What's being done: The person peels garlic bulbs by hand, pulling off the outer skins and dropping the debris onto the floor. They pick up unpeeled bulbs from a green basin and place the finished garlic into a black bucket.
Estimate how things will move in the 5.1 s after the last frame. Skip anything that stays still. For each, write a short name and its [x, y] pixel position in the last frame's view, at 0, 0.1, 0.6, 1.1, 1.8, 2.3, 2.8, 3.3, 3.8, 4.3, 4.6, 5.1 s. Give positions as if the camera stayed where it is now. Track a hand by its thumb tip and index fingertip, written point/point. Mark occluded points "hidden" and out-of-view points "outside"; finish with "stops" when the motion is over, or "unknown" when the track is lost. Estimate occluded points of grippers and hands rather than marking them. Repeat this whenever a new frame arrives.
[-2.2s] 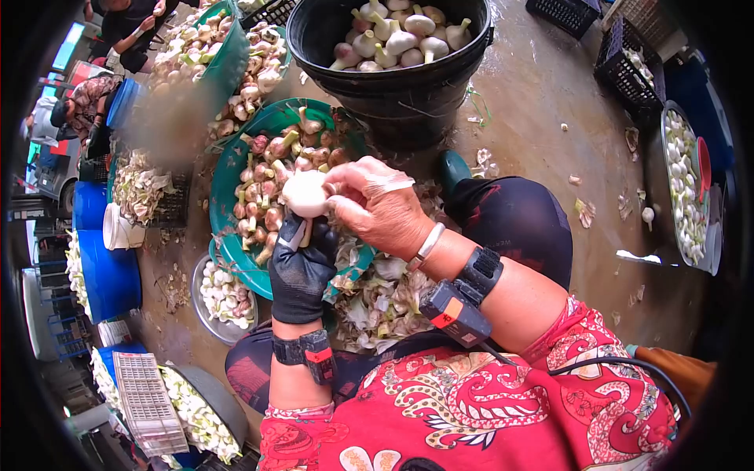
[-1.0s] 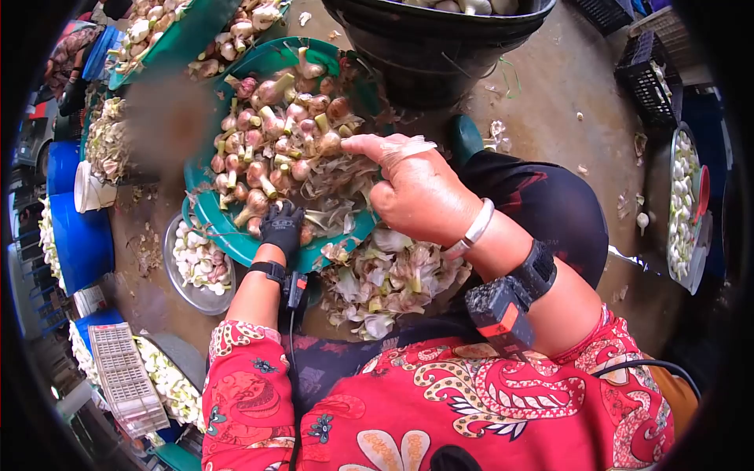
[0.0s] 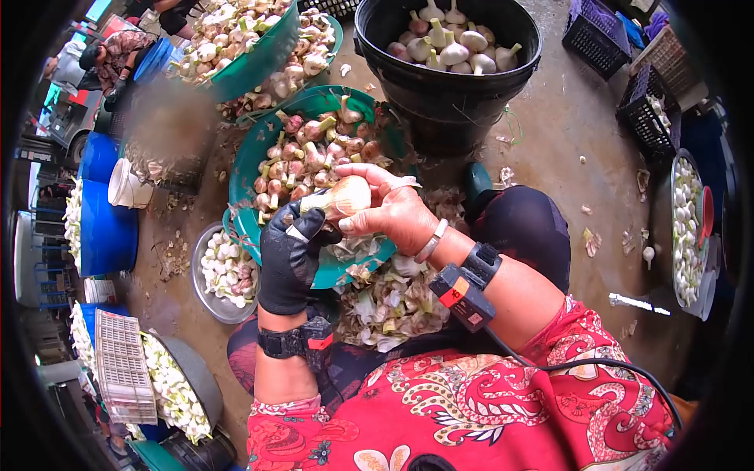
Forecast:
garlic bulb with thick stem: [348, 197] [350, 195] [359, 191] [355, 191] [332, 222] [335, 214] [349, 226] [320, 189] hidden hidden hidden hidden
small garlic bulb: hidden hidden hidden hidden hidden hidden hidden hidden hidden [311, 228] [336, 212] [338, 208]
left hand: [316, 210]/[326, 199] [320, 211]/[327, 200] [326, 222]/[330, 201] [318, 212]/[311, 183] [312, 226]/[310, 204] [310, 214]/[309, 203] [330, 216]/[329, 204] [294, 198]/[306, 185] [308, 248]/[304, 240] [303, 226]/[304, 224] [311, 213]/[323, 204] [312, 216]/[320, 201]
right hand: [344, 228]/[337, 172] [349, 211]/[340, 173] [339, 211]/[348, 154] [366, 187]/[351, 189] [345, 182]/[331, 175] [364, 219]/[368, 203] [362, 232]/[363, 227] [401, 233]/[398, 235] [390, 223]/[397, 216] [365, 229]/[360, 205] [336, 241]/[324, 194] [333, 225]/[326, 196]

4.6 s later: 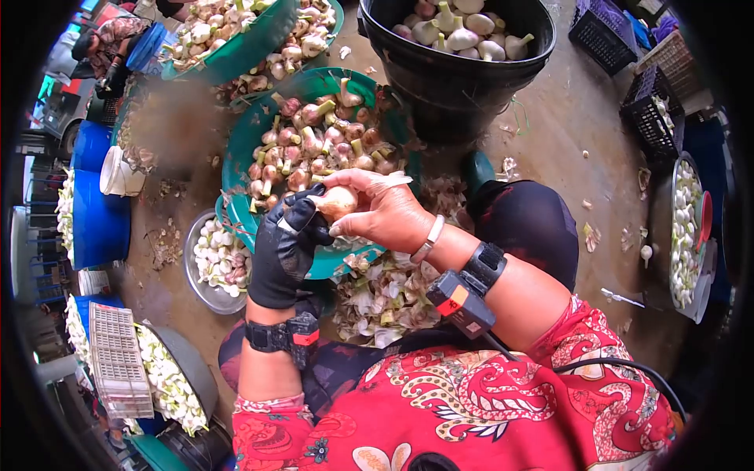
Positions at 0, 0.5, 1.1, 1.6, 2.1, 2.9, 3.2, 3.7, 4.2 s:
small garlic bulb: [338, 203] [341, 198] [348, 238] [354, 224] [294, 199] hidden hidden hidden hidden
pinkish garlic bulb: hidden hidden hidden hidden hidden hidden [316, 223] [340, 204] [349, 200]
left hand: [311, 203]/[323, 193] [312, 207]/[321, 190] [313, 223]/[324, 208] [332, 226]/[332, 213] [273, 210]/[283, 201] [323, 228]/[311, 213] [301, 215]/[302, 211] [313, 199]/[323, 188] [323, 209]/[324, 190]
right hand: [337, 233]/[324, 183] [336, 217]/[328, 184] [335, 209]/[332, 237] [341, 196]/[337, 200] [415, 141]/[399, 143] [389, 230]/[387, 217] [367, 229]/[360, 198] [342, 231]/[335, 174] [352, 205]/[345, 192]

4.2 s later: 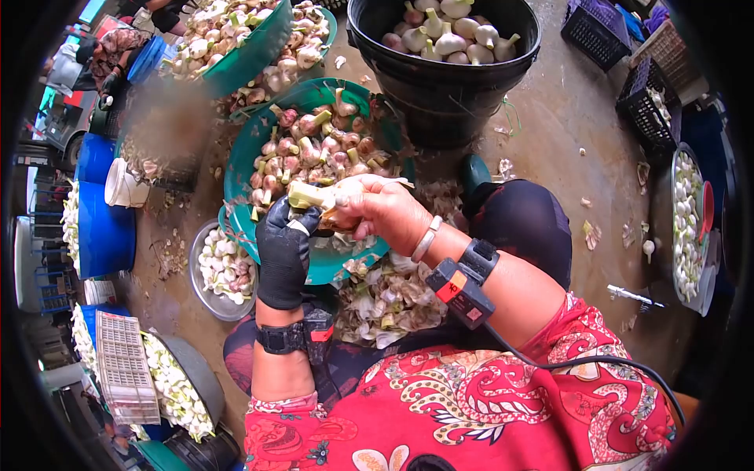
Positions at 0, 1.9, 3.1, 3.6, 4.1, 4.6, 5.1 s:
pinkish garlic bulb: [342, 206] [288, 207] hidden [435, 22] stops
left hand: [315, 215]/[316, 197] [258, 210]/[270, 199] [323, 207]/[312, 197] [320, 197]/[325, 193] [305, 212]/[316, 200] [305, 206]/[317, 197] [304, 214]/[308, 195]
right hand: [341, 210]/[335, 199] [351, 270]/[347, 264] [371, 183]/[369, 176] [337, 214]/[341, 166] [327, 211]/[325, 180] [322, 206]/[324, 180] [321, 205]/[328, 173]

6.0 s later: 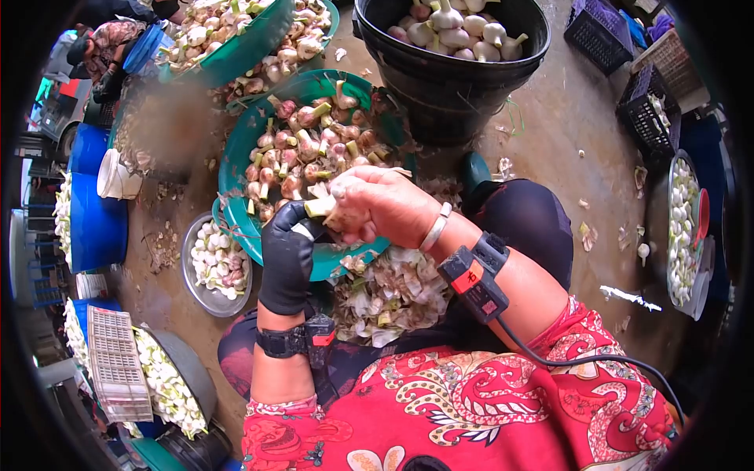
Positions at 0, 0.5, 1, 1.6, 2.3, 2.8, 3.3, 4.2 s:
pinkish garlic bulb: [346, 212] [343, 198] [339, 213] [356, 195] [318, 203] [336, 204] [290, 189] [325, 168]
left hand: [320, 225]/[328, 212] [300, 216]/[315, 207] [315, 218]/[312, 208] [332, 223]/[331, 209] [287, 206]/[293, 191] [319, 211]/[319, 200] [260, 199]/[271, 183] [305, 194]/[312, 166]
right hand: [347, 186]/[337, 196] [340, 224]/[324, 178] [345, 227]/[335, 186] [344, 221]/[342, 183] [358, 196]/[354, 190] [351, 211]/[349, 207] [404, 161]/[407, 160] [428, 127]/[434, 138]

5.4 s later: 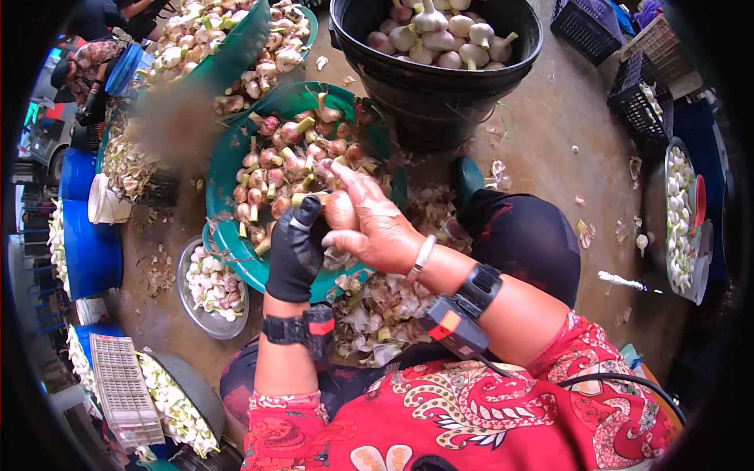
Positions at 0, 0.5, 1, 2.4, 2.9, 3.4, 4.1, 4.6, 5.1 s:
garlic bulb with green stem: [339, 211] [331, 208] [330, 215] [309, 211] [348, 6] [430, 21] stops
left hand: [311, 199]/[327, 200] [302, 238]/[316, 228] [323, 253]/[325, 244] [279, 251]/[283, 233] [214, 137]/[233, 112] [299, 229]/[302, 232] [268, 258]/[281, 239] [264, 244]/[281, 240] [274, 247]/[284, 239]
right hand: [331, 244]/[341, 166] [330, 248]/[320, 204] [343, 207]/[326, 217] [364, 261]/[359, 269] [378, 273]/[376, 260] [362, 230]/[362, 211] [322, 270]/[296, 213] [299, 271]/[300, 212] [309, 240]/[311, 219]

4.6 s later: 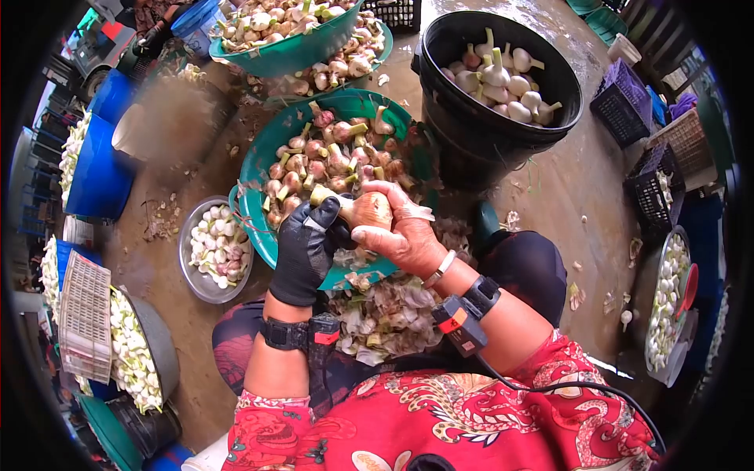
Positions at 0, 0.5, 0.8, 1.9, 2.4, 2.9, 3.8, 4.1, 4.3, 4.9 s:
large brownish garlic bulb: [370, 213] [376, 220] [381, 204] [379, 218] [365, 194] [358, 211] [405, 214] [353, 202] [361, 204] [388, 221]
left hand: [332, 202]/[344, 205] [337, 208]/[348, 205] [339, 206]/[354, 203] [355, 219]/[360, 213] [266, 196]/[278, 185] [359, 218]/[352, 184] [389, 235]/[389, 192] [321, 198]/[329, 190] [329, 206]/[331, 191] [352, 213]/[358, 199]
right hand: [355, 234]/[366, 188] [378, 208]/[375, 197] [371, 218]/[376, 185] [371, 232]/[367, 199] [409, 181]/[412, 181] [387, 224]/[392, 216] [404, 199]/[400, 207] [421, 190]/[417, 199] [395, 217]/[406, 219] [409, 200]/[409, 222]

